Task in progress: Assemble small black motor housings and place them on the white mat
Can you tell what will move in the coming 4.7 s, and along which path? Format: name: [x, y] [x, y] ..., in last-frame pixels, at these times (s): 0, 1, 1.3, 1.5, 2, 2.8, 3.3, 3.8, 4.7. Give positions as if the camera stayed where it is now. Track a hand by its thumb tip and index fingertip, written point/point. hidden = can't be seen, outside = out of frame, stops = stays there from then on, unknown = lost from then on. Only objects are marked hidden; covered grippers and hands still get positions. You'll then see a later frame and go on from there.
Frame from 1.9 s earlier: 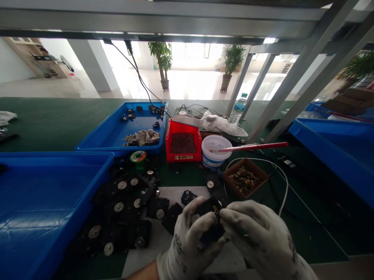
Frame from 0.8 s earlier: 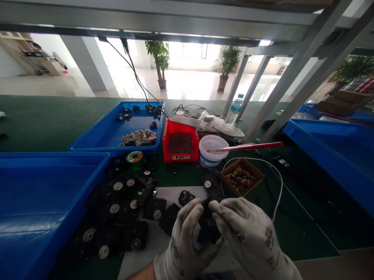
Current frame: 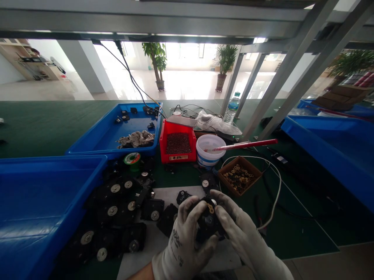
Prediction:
black motor housing: [208, 219] [209, 214] [210, 215] [210, 214] [205, 210] [175, 197] [173, 206] [171, 209] [173, 245]
long red-handled brush: [243, 145] [243, 145] [243, 145] [243, 145] [243, 145] [250, 181] [257, 220] [258, 212] [243, 148]
left hand: [208, 232]/[205, 206] [211, 226]/[210, 225] [211, 230]/[208, 226] [207, 221]/[210, 209] [203, 228]/[205, 216] [180, 204]/[154, 177] [179, 211]/[157, 190] [180, 212]/[152, 195] [168, 261]/[141, 230]
right hand: [217, 202]/[208, 191] [215, 199]/[207, 197] [216, 199]/[208, 196] [216, 198]/[209, 197] [232, 161]/[240, 154] unknown

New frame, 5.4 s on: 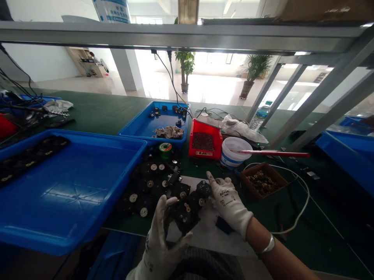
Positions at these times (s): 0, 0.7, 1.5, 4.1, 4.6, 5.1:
black motor housing: [185, 215] [187, 207] [199, 221] [234, 210] [219, 225] [197, 249]
small black motor cover plate: [203, 189] [201, 193] [198, 200] hidden hidden [201, 242]
left hand: [183, 226]/[160, 198] [187, 223]/[167, 190] [199, 244]/[187, 194] [182, 130]/[180, 128] [216, 232]/[213, 191] [203, 247]/[199, 221]

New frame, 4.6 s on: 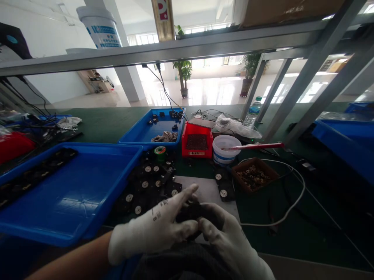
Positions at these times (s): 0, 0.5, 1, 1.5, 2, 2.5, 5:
black motor housing: [199, 215] [181, 239] [183, 229] [183, 222] [187, 229] [185, 231] [178, 218]
small black motor cover plate: hidden [186, 234] [188, 225] [188, 218] [192, 228] [191, 231] [184, 217]
blue connector with white cable: [212, 219] [212, 219] [212, 215] [221, 207] [202, 216] [201, 218] hidden
left hand: [194, 221]/[196, 185] [183, 235]/[186, 215] [185, 232]/[187, 209] [185, 221]/[190, 204] [185, 232]/[194, 209] [187, 232]/[195, 210] [180, 227]/[184, 204]
right hand: [196, 217]/[193, 210] [227, 223]/[219, 210] [215, 217]/[217, 217] [227, 201]/[221, 197] [201, 209]/[194, 205] [200, 209]/[193, 203] unknown

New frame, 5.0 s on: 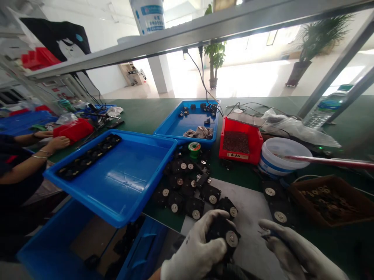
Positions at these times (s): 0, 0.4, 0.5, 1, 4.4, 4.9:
black motor housing: [223, 236] [230, 243] [230, 245] [231, 247] hidden [226, 240]
small black motor cover plate: [231, 238] [237, 245] [238, 249] [239, 250] hidden [239, 246]
left hand: [227, 250]/[228, 220] [233, 255]/[236, 223] [232, 254]/[237, 225] [238, 256]/[237, 226] unknown

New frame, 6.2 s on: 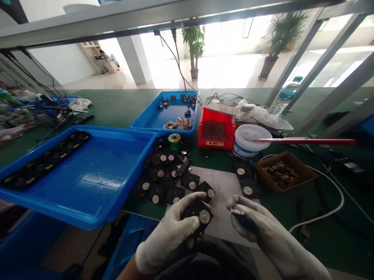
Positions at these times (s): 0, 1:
black motor housing: [198, 215] [205, 222]
small black motor cover plate: [204, 216] [213, 224]
blue connector with white cable: [244, 220] [230, 224]
left hand: [202, 217]/[204, 196] [209, 227]/[213, 199]
right hand: [238, 203]/[232, 210] [222, 207]/[228, 224]

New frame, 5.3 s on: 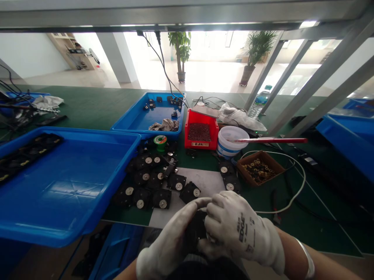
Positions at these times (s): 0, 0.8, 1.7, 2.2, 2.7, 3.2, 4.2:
black motor housing: [198, 227] [198, 226] [195, 227] [194, 224] [197, 222] [199, 223] [201, 220]
left hand: [214, 232]/[213, 208] [186, 198]/[211, 208] [189, 197]/[210, 208] [189, 192]/[214, 203] [192, 200]/[208, 204] [199, 216]/[204, 203] [191, 205]/[206, 203]
right hand: [193, 240]/[212, 233] [204, 235]/[209, 227] [200, 235]/[203, 224] [198, 232]/[202, 221] [204, 219]/[207, 217] [206, 217]/[210, 221] [224, 183]/[230, 202]

